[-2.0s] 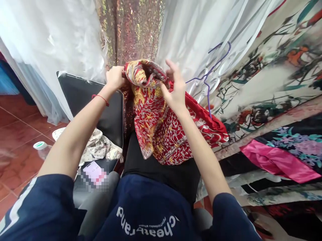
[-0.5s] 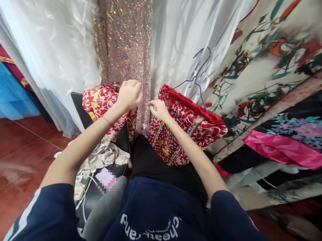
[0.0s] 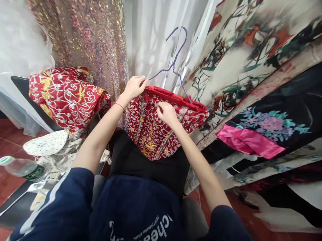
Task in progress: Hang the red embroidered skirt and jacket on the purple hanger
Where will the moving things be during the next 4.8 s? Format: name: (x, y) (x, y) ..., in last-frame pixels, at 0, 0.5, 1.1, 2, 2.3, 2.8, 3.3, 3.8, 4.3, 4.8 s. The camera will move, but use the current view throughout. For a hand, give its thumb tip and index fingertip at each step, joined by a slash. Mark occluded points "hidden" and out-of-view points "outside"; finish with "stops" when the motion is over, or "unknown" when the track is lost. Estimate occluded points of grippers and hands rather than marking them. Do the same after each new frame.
red embroidered skirt: (161, 124) (167, 124) (164, 124) (168, 124) (168, 125) (168, 124) (162, 124) (169, 124) stops
left hand: (147, 81)/(146, 86) (148, 89)/(144, 95) (148, 92)/(144, 95) (141, 103)/(144, 93) (142, 100)/(145, 93) (141, 107)/(145, 93) (143, 105)/(146, 96) (149, 92)/(145, 97) stops
right hand: (157, 108)/(154, 109) (149, 112)/(146, 117) (180, 131)/(175, 135) (147, 114)/(144, 108) (144, 111)/(144, 102) (144, 126)/(147, 126) (169, 126)/(166, 131) (142, 104)/(144, 106) (144, 108)/(143, 110) (145, 106)/(146, 106)

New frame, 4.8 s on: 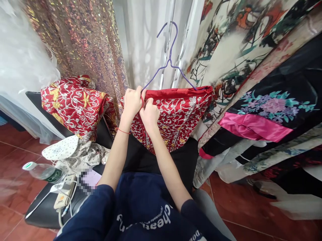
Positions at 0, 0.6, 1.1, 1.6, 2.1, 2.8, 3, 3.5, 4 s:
red embroidered skirt: (169, 118) (170, 117) (172, 115) (169, 117) (162, 117) (164, 118) (163, 118) (163, 120) (161, 120)
left hand: (146, 89)/(143, 94) (146, 89)/(143, 95) (147, 87)/(139, 94) (147, 87)/(143, 92) (145, 88)/(143, 93) (135, 91)/(136, 94) (129, 92)/(132, 91) (121, 94)/(123, 97) (118, 96)/(119, 98)
right hand: (145, 104)/(145, 103) (144, 105)/(143, 111) (140, 96)/(140, 102) (143, 124)/(141, 128) (170, 102)/(167, 106) (200, 93)/(198, 94) (200, 94)/(198, 95) (203, 100)/(198, 96) (200, 100)/(200, 97)

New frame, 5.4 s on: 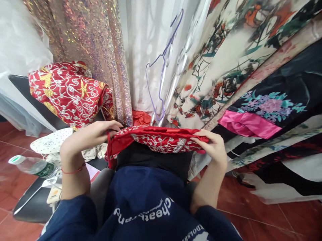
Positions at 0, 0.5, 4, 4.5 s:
red embroidered skirt: (158, 139) (165, 141) (61, 104) (60, 107)
left hand: (117, 137)/(126, 133) (168, 155)/(162, 128) unknown
right hand: (191, 138)/(192, 138) (184, 137)/(183, 137) (72, 105)/(51, 92) (78, 108)/(53, 93)

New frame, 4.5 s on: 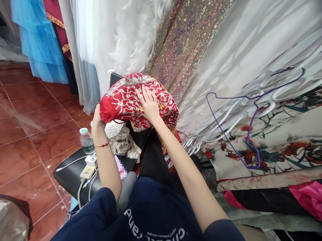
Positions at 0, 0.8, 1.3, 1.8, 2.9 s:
red embroidered skirt: (135, 102) (160, 64) (207, 109) (214, 136) (192, 152)
right hand: (145, 107)/(137, 91) (155, 80)/(152, 79) unknown

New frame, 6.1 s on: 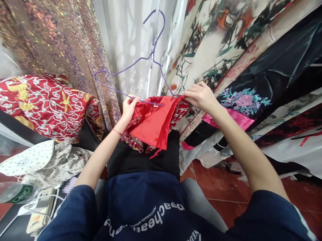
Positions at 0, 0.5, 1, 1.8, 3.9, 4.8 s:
red embroidered skirt: (153, 124) (157, 124) (157, 120) (149, 122) (149, 114) (144, 104)
left hand: (138, 98)/(137, 100) (134, 98)/(132, 100) (138, 101)/(134, 106) (128, 118)/(116, 115) unknown
right hand: (183, 97)/(183, 101) (190, 96)/(195, 100) (189, 85)/(186, 89) (162, 86)/(170, 89) (180, 80)/(179, 84) (142, 81)/(140, 83)

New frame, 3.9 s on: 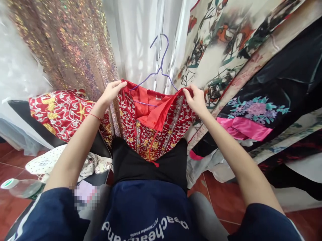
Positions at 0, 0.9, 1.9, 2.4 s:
red embroidered skirt: (153, 122) (149, 113) (148, 109) (145, 106)
right hand: (184, 89)/(182, 93) (147, 91)/(146, 93) (124, 63)/(124, 59) (147, 90)/(148, 86)

